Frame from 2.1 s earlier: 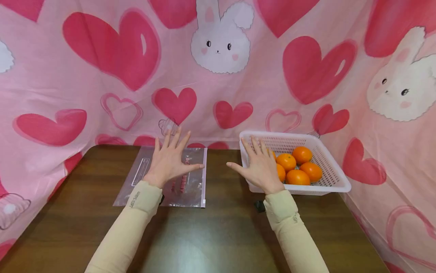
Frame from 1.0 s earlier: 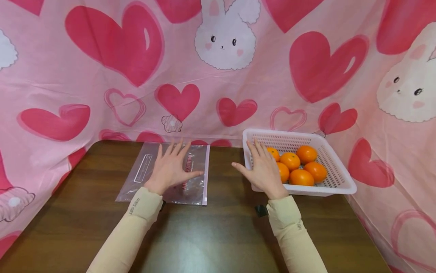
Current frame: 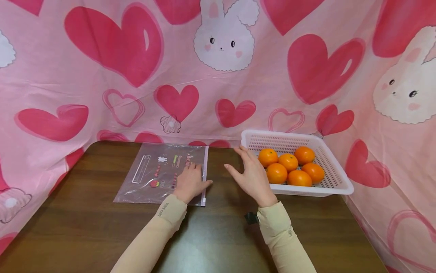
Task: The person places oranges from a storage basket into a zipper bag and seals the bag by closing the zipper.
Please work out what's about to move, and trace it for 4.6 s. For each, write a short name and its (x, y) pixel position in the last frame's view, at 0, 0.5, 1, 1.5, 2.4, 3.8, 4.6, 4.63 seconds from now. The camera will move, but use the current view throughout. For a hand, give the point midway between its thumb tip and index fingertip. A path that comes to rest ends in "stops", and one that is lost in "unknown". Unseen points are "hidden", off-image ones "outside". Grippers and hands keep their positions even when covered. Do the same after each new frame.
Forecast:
clear zipper bag with pink seal: (164, 174) (163, 173) (168, 172) (177, 170) (195, 169) (200, 165) (197, 168) (197, 168)
left hand: (205, 175) (201, 177) (201, 169) (201, 167) (188, 147) (193, 128) (193, 134) (193, 134)
right hand: (230, 158) (225, 159) (222, 161) (218, 158) (222, 160) (234, 149) (263, 152) (264, 153)

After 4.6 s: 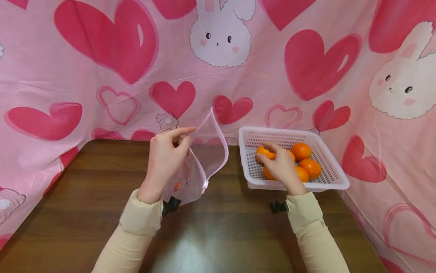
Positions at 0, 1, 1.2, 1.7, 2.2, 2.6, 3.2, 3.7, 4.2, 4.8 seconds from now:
orange: (269, 172) (271, 170) (271, 170) (271, 169) (270, 156) (263, 146) (248, 141) (231, 147) (220, 155) (176, 182)
left hand: (190, 132) (191, 136) (192, 136) (191, 137) (190, 137) (191, 138) (191, 139) (193, 138) (196, 138) (194, 133)
right hand: (261, 149) (270, 167) (271, 167) (271, 166) (271, 153) (264, 143) (251, 139) (235, 147) (222, 157) (226, 153)

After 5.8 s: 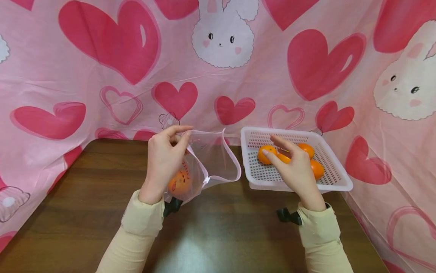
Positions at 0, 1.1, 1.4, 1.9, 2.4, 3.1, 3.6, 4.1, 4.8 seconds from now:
orange: (299, 177) (299, 177) (299, 177) (294, 175) (293, 175) (294, 171) (293, 162) (291, 153) (275, 143)
right hand: (268, 144) (296, 152) (299, 163) (299, 173) (297, 175) (297, 169) (296, 159) (293, 150) (281, 140)

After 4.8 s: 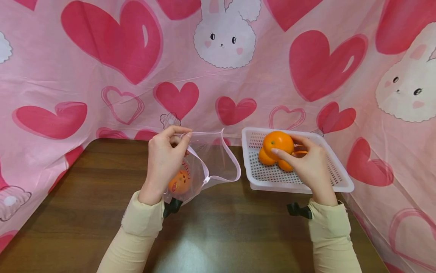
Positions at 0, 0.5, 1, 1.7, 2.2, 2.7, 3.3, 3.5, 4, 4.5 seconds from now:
clear zipper bag with pink seal: (198, 167) (199, 168) (199, 168) (199, 167) (198, 167) (193, 165) (189, 164) stops
orange: (278, 146) (258, 146) (241, 158) (185, 184) stops
left hand: (190, 133) (192, 134) (193, 134) (191, 131) (186, 129) (178, 126) (172, 125) stops
right hand: (283, 141) (264, 143) (246, 156) (246, 152) (260, 149) (280, 147) (306, 150) (311, 151) (316, 161) (317, 169)

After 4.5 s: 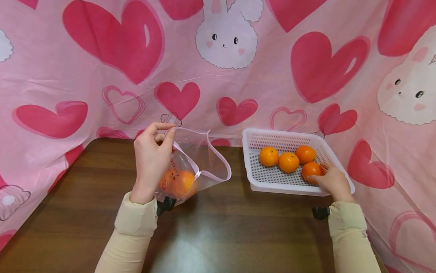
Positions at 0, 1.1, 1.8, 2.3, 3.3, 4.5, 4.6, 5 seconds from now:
orange: (313, 173) (308, 176) (308, 167) (305, 158) (283, 146) (229, 160) (228, 161) (205, 182)
right hand: (318, 171) (312, 176) (312, 165) (306, 156) (287, 144) (233, 161) (230, 162) (232, 153)

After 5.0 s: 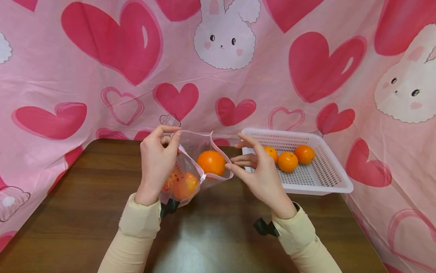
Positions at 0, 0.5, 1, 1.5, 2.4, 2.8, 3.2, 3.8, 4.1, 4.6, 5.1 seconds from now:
orange: (287, 162) (287, 162) (287, 162) (287, 162) (287, 162) (285, 166) (284, 165) (278, 151) (269, 146) (249, 155) (222, 172)
left hand: (179, 130) (181, 131) (182, 132) (192, 141) (195, 146) (191, 143) (184, 138) (176, 133) (180, 135) (189, 140) (192, 143)
right hand: (231, 153) (238, 152) (267, 143) (287, 142) (289, 161) (287, 165) (286, 163) (280, 149) (272, 145) (250, 156) (222, 175)

